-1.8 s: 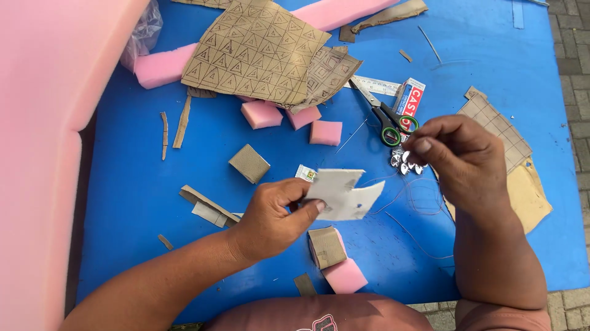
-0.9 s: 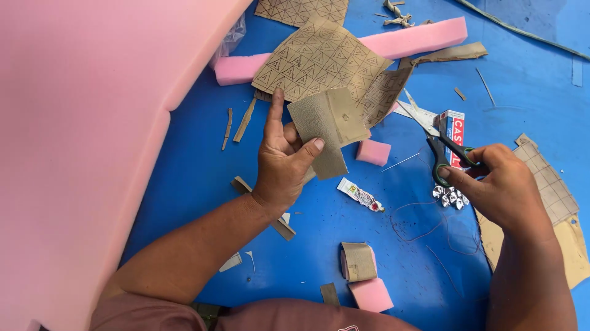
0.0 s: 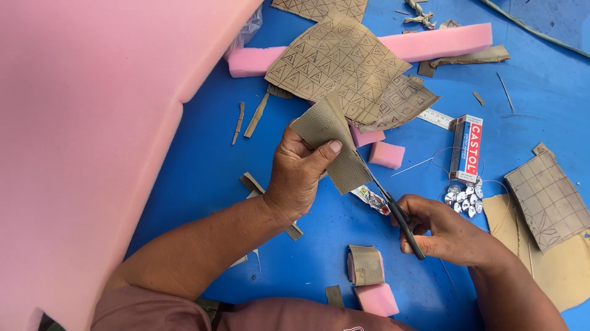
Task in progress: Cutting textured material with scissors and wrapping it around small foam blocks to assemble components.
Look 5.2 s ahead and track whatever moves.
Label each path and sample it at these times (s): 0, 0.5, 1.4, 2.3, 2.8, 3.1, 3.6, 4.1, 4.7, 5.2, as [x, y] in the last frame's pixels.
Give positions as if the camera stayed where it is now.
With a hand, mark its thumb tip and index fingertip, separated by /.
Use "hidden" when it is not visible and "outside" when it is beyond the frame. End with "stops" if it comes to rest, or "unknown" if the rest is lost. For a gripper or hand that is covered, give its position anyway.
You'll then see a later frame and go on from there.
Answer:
black and green scissors: [391, 203] [383, 203] [380, 208] [385, 214] [384, 213] [380, 207] [382, 210] stops
olive textured leather strip: [332, 147] [345, 163] [344, 168] [351, 177] [351, 179] [347, 176] [349, 180] [350, 184] [352, 182] [353, 189]
leather offcut with hole: [339, 115] [380, 142] [377, 139] [392, 157] [392, 159] [379, 146] [387, 159] [389, 163] [389, 161] [389, 167]
small glue tube: [371, 198] [371, 198] [386, 190] [391, 203] stops
left hand: [337, 145]/[328, 117] [355, 157]/[342, 142] [360, 166]/[348, 140] [365, 181]/[353, 150] [366, 186]/[351, 146] [364, 184]/[349, 146] [365, 181]/[347, 147] [367, 187]/[349, 156] [362, 176]/[346, 154] [362, 180]/[348, 156]
right hand: [398, 246]/[398, 231] [389, 244]/[387, 229] [378, 246]/[385, 239] [389, 262]/[385, 239] [384, 260]/[384, 239] [373, 255]/[383, 236] [385, 258]/[382, 242] [377, 259]/[386, 243] [394, 253]/[384, 238] [389, 259]/[387, 242]

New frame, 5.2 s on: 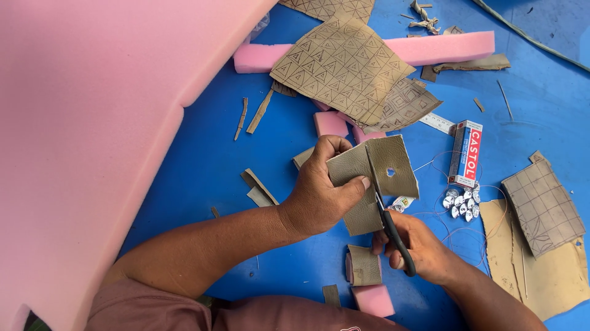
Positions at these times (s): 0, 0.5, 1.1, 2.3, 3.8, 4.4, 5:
black and green scissors: [385, 214] [384, 214] [386, 210] [402, 215] [412, 218] [413, 223] [411, 230]
olive textured leather strip: [356, 188] [357, 191] [359, 184] [370, 189] [380, 196] [380, 203] [382, 216]
leather offcut with hole: [393, 167] [394, 171] [395, 163] [405, 170] hidden hidden hidden
left hand: [365, 179]/[352, 155] [367, 182]/[352, 156] [364, 177]/[355, 151] [363, 181]/[356, 145] [368, 189]/[384, 163] [384, 190]/[388, 175] [386, 206]/[391, 190]
right hand: [388, 259]/[385, 242] [389, 261]/[388, 243] [388, 253]/[386, 238] [422, 262]/[397, 249] [448, 263]/[396, 252] [453, 271]/[403, 262] [443, 279]/[389, 273]

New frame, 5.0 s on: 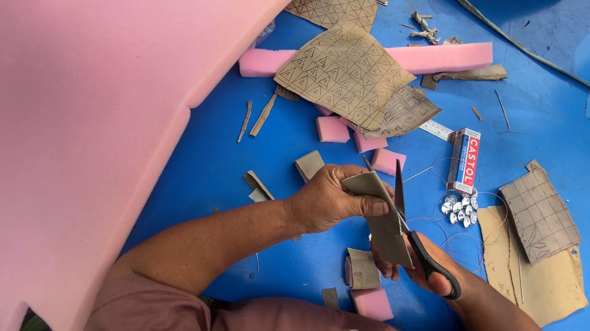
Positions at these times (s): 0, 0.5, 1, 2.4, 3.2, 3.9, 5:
black and green scissors: [409, 233] [409, 231] [407, 227] [413, 228] [409, 232] [401, 217] [398, 181]
olive textured leather strip: [382, 219] [383, 228] [382, 226] [394, 227] [395, 245] [390, 242] [346, 227]
leather offcut with hole: hidden hidden hidden hidden hidden [417, 236] [392, 203]
small pink foam block: [388, 162] [388, 162] [388, 162] [388, 162] [388, 162] [388, 162] [405, 150]
left hand: [385, 209]/[390, 194] [387, 218]/[391, 203] [388, 215]/[392, 206] [383, 196]/[393, 196] [386, 217]/[397, 216] [388, 218]/[403, 212] [373, 204]/[378, 200]
right hand: [440, 280]/[387, 275] [443, 279]/[387, 278] [434, 271]/[391, 284] [448, 271]/[382, 257] [445, 278]/[397, 268] [428, 263]/[383, 248] [402, 211]/[413, 204]

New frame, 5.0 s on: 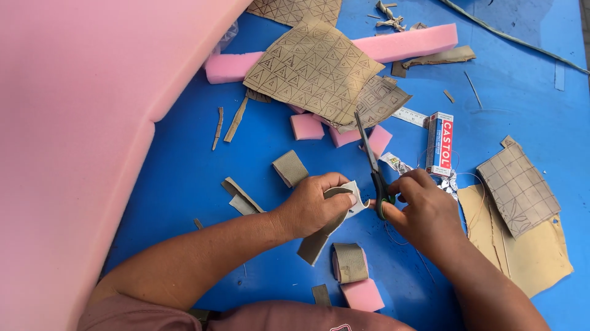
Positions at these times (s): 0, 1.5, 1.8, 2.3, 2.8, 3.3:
black and green scissors: [375, 172] [370, 200] [417, 187] [419, 181] [433, 177] [431, 181]
olive textured leather strip: [327, 223] [342, 224] [348, 181] [367, 182] [372, 185] [366, 205]
leather offcut with hole: [354, 198] [386, 220] stops
left hand: [351, 198]/[357, 193] [347, 205]/[366, 183] [337, 175]/[338, 153] [337, 168]/[339, 164] [334, 180]/[340, 169] [355, 201]/[364, 204]
right hand: [382, 201]/[392, 193] [369, 214]/[368, 196] [393, 193]/[392, 180] [392, 190]/[389, 184] [403, 186]/[406, 179] [398, 190]/[401, 183]

